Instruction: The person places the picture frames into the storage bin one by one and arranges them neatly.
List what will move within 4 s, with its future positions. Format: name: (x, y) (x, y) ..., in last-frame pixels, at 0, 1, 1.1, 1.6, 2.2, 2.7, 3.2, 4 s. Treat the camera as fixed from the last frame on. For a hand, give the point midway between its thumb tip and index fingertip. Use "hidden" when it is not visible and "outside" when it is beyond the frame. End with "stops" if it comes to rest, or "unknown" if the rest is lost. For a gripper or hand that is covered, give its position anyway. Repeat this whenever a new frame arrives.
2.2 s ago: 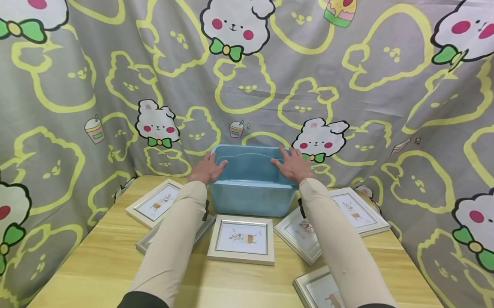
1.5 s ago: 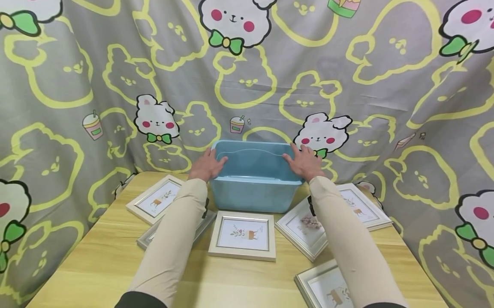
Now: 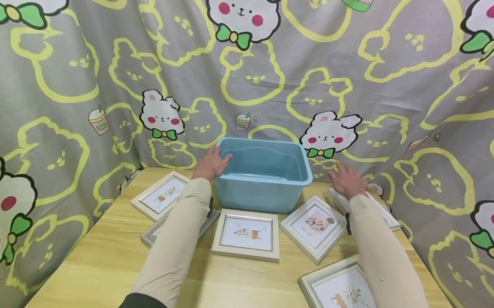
right hand: (336, 167) (348, 186) (349, 187) (363, 193) (373, 203) (380, 208) (392, 221) (394, 221)

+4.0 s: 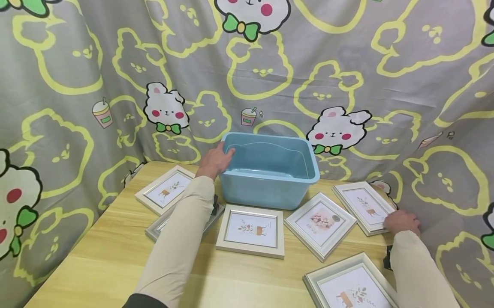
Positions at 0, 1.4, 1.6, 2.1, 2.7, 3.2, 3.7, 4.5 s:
white picture frame with deer print: (367, 207) (364, 201) (365, 201) (365, 196) (368, 190) (366, 183) stops
right hand: (402, 220) (394, 204) (401, 199) (403, 192) (406, 186) (400, 176) unknown

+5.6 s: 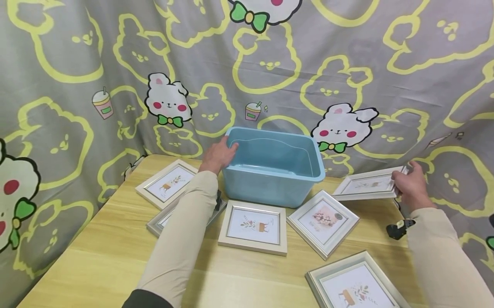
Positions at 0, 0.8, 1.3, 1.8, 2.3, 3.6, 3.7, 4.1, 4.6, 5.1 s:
white picture frame with deer print: (371, 184) (385, 187) (376, 184) (365, 182) (366, 182) (362, 165) (363, 164) (364, 158) (365, 148) (367, 139)
right hand: (408, 169) (410, 159) (394, 158) (381, 163) (385, 163) (389, 144) (390, 143) (393, 138) (395, 126) (403, 116)

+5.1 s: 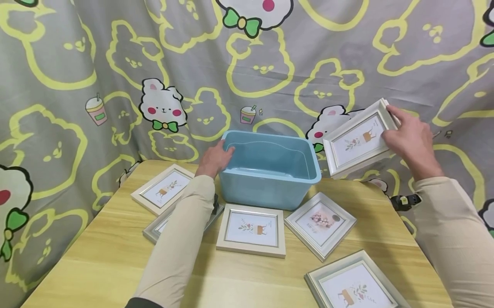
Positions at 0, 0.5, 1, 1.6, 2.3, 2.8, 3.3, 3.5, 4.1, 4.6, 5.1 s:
white picture frame with deer print: (360, 139) (355, 135) (348, 133) (339, 138) (331, 143) (323, 148) (316, 152) (313, 154) (308, 156) (304, 159) (299, 160)
right hand: (394, 117) (388, 113) (383, 113) (371, 117) (359, 122) (345, 128) (335, 132) (332, 134) (324, 138) (317, 142) (313, 148)

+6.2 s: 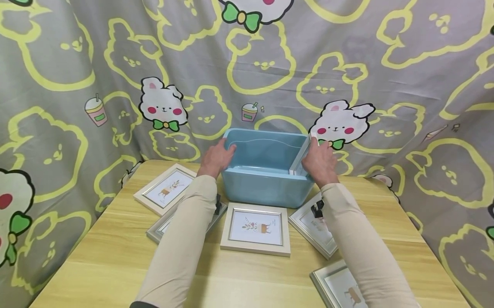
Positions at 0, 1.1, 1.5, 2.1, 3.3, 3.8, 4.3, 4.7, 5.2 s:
right hand: (312, 150) (312, 153) (315, 149) (313, 152) (321, 146) (336, 149) (339, 167) (335, 176) (329, 185)

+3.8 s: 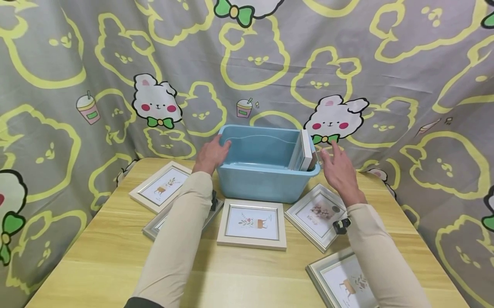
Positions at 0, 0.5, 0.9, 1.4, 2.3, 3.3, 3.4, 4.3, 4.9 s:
right hand: (331, 144) (334, 162) (330, 170) (325, 180) (326, 190) (330, 187) (331, 186) (329, 181) (333, 177)

